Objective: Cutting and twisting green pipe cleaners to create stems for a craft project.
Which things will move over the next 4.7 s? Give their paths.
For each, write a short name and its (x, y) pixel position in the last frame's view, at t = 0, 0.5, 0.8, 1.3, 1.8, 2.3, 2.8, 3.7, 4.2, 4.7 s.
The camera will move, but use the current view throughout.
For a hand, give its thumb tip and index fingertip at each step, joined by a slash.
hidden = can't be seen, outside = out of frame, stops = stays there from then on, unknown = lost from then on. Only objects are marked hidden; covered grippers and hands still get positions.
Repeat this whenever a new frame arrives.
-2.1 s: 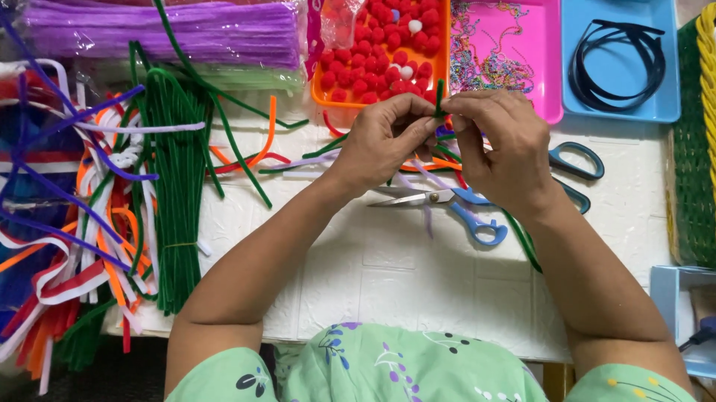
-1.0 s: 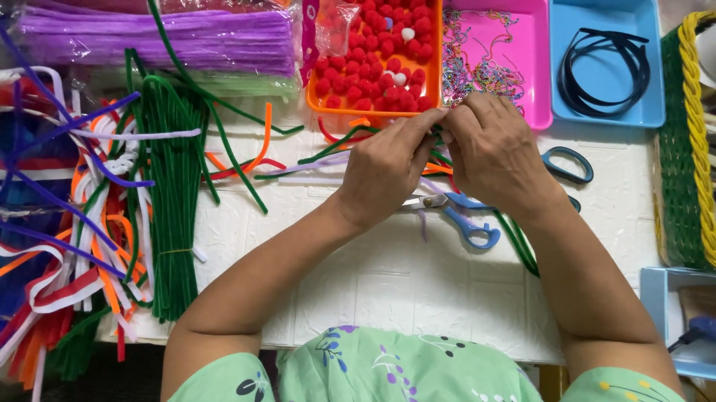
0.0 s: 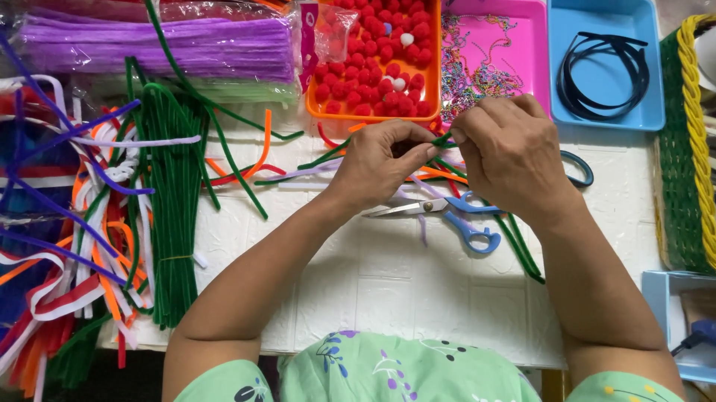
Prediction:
small folded green pipe cleaner piece: (442, 141) (439, 143) (428, 132) (429, 126) (428, 138) (425, 132) (424, 131) (423, 132) stops
left hand: (433, 151)/(437, 142) (433, 144)/(432, 142) (425, 125)/(426, 125) (430, 123)/(430, 111) (424, 135)/(429, 122) (422, 123)/(422, 116) (420, 119)/(420, 115) stops
right hand: (457, 128)/(463, 136) (458, 132)/(458, 146) (436, 135)/(436, 150) (434, 132)/(427, 149) (429, 144)/(432, 166) (431, 128)/(430, 148) (434, 130)/(436, 129) (427, 133)/(418, 143) (425, 146)/(430, 157) (424, 146)/(416, 158)

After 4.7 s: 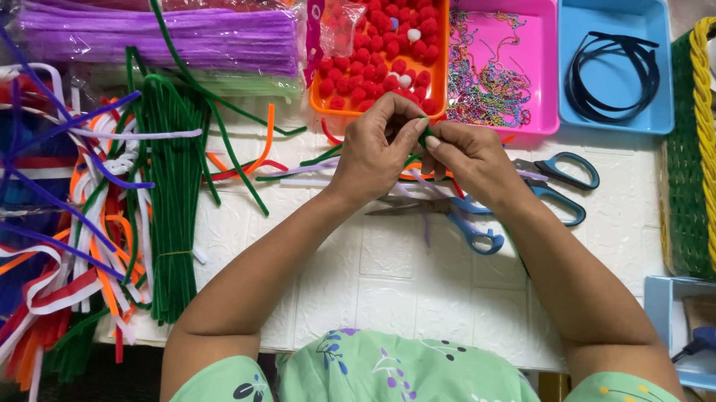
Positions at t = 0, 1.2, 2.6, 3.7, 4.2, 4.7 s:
small folded green pipe cleaner piece: (425, 134) (433, 120) (438, 149) (451, 168) (451, 166) (435, 121)
left hand: (423, 118)/(423, 116) (428, 126)/(432, 109) (430, 158)/(435, 160) (446, 165)/(454, 184) (450, 180)/(459, 168) (443, 137)/(446, 124)
right hand: (429, 145)/(420, 157) (419, 159)/(409, 158) (445, 149)/(446, 143) (456, 155)/(452, 168) (457, 157)/(455, 164) (452, 136)/(435, 140)

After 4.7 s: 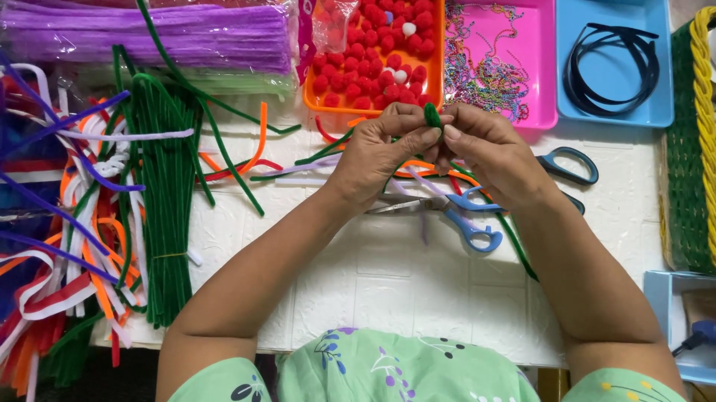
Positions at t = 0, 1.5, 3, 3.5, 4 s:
small folded green pipe cleaner piece: (432, 116) (408, 99) (404, 94) (406, 96) (424, 112)
left hand: (440, 132)/(443, 119) (414, 98)/(414, 95) (411, 93)/(407, 85) (417, 95)/(413, 92) (442, 110)/(436, 106)
right hand: (449, 131)/(432, 135) (444, 122)/(425, 108) (430, 137)/(415, 113) (415, 144)/(406, 116) (437, 129)/(428, 126)

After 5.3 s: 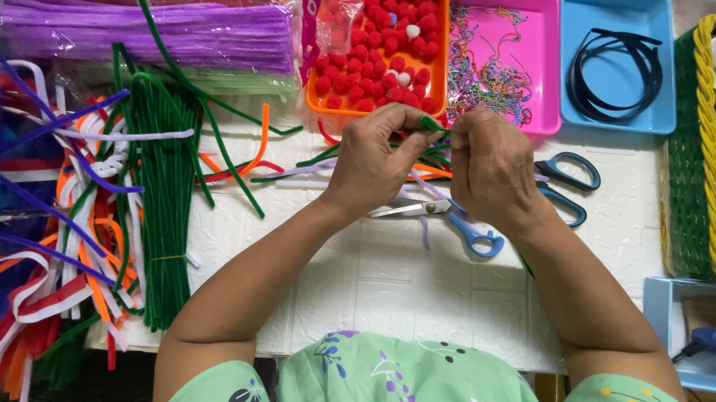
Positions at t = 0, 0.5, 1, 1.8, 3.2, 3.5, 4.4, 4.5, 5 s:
small folded green pipe cleaner piece: (431, 124) (423, 112) (424, 122) (428, 129) (429, 131) (428, 127) (432, 116) (437, 127) (447, 161)
left hand: (436, 133)/(435, 128) (431, 117)/(429, 119) (438, 129)/(432, 123) (437, 137)/(436, 128) (442, 131)/(437, 131) (442, 129)/(439, 129) (440, 132)/(443, 118) (444, 142)/(454, 133) (441, 166)/(447, 162)
right hand: (459, 135)/(454, 140) (452, 140)/(442, 117) (447, 130)/(441, 118) (448, 136)/(446, 133) (437, 143)/(439, 133) (446, 139)/(443, 134) (452, 131)/(440, 130) (483, 112)/(465, 110) (461, 159)/(466, 157)

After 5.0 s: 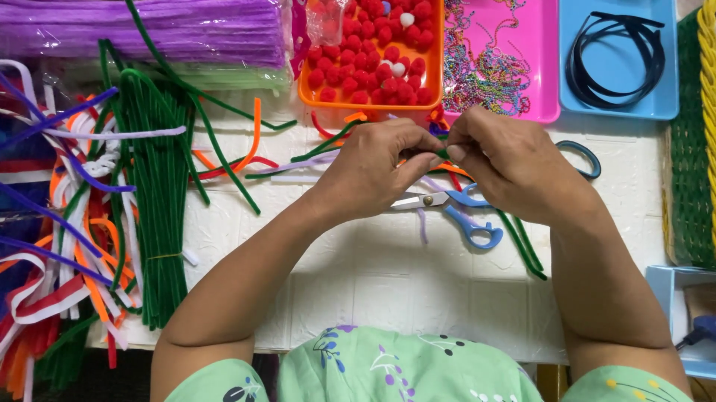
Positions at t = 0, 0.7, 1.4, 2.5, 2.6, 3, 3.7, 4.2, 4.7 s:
small folded green pipe cleaner piece: (442, 153) (444, 148) (440, 143) (411, 113) (408, 109) (403, 102) (409, 102) (388, 47) (394, 88)
long green pipe cleaner: (445, 162) (445, 162) (445, 162) (445, 162) (445, 162) (445, 162) (445, 162) (410, 158) (426, 131)
left hand: (436, 158)/(442, 154) (429, 156)/(432, 155) (431, 147)/(432, 147) (412, 127)/(405, 124) (408, 121)/(401, 121) (399, 118)/(401, 107) (408, 115)/(408, 110) (392, 65)/(396, 57) (399, 110)/(400, 98)
right hand: (456, 150)/(462, 149) (463, 139)/(450, 144) (453, 145)/(449, 146) (457, 127)/(461, 139) (444, 135)/(437, 128) (455, 152)/(449, 148) (485, 109)/(477, 105) (419, 144)/(422, 144) (440, 135)/(447, 139)

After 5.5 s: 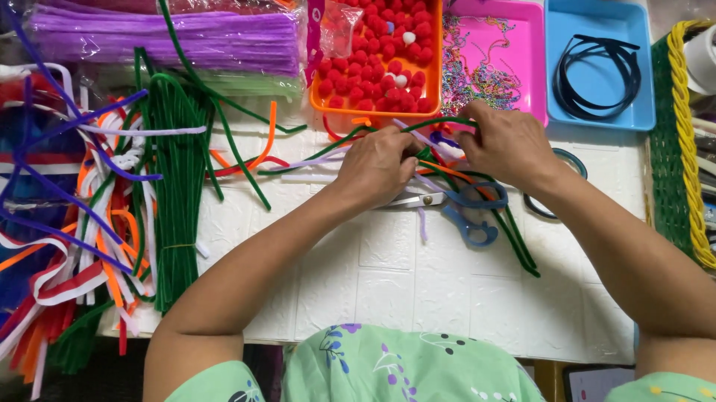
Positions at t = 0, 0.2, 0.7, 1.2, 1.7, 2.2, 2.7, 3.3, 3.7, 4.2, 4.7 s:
long green pipe cleaner: (445, 119) (440, 116) (452, 117) (463, 102) (465, 109) (494, 104) (466, 158) (435, 174) stops
red and orange pipe cleaner flower: hidden hidden (442, 133) (459, 127) (428, 109) (407, 93) (415, 157) (388, 188) stops
short green pipe cleaner: (400, 149) (400, 149) (400, 149) (400, 149) (400, 149) (400, 149) (400, 149) (400, 149) (399, 139) (425, 115) (418, 102)
left hand: (412, 160)/(417, 152) (412, 168)/(415, 161) (410, 166)/(410, 160) (445, 143)/(439, 110) (427, 120)/(422, 115) (411, 106)/(427, 106) (407, 167)/(409, 173) (382, 208)/(381, 196) (398, 125)/(391, 132) (423, 154)/(426, 161) (425, 142)/(434, 145)
right hand: (465, 137)/(463, 119) (445, 134)/(440, 111) (451, 133)/(454, 125) (471, 130)/(464, 129) (482, 119)/(476, 127) (532, 111)/(513, 127) (490, 170)/(478, 175) (428, 169)/(437, 162) (445, 163)/(451, 158) (451, 155)/(445, 155) (435, 131)/(442, 131)

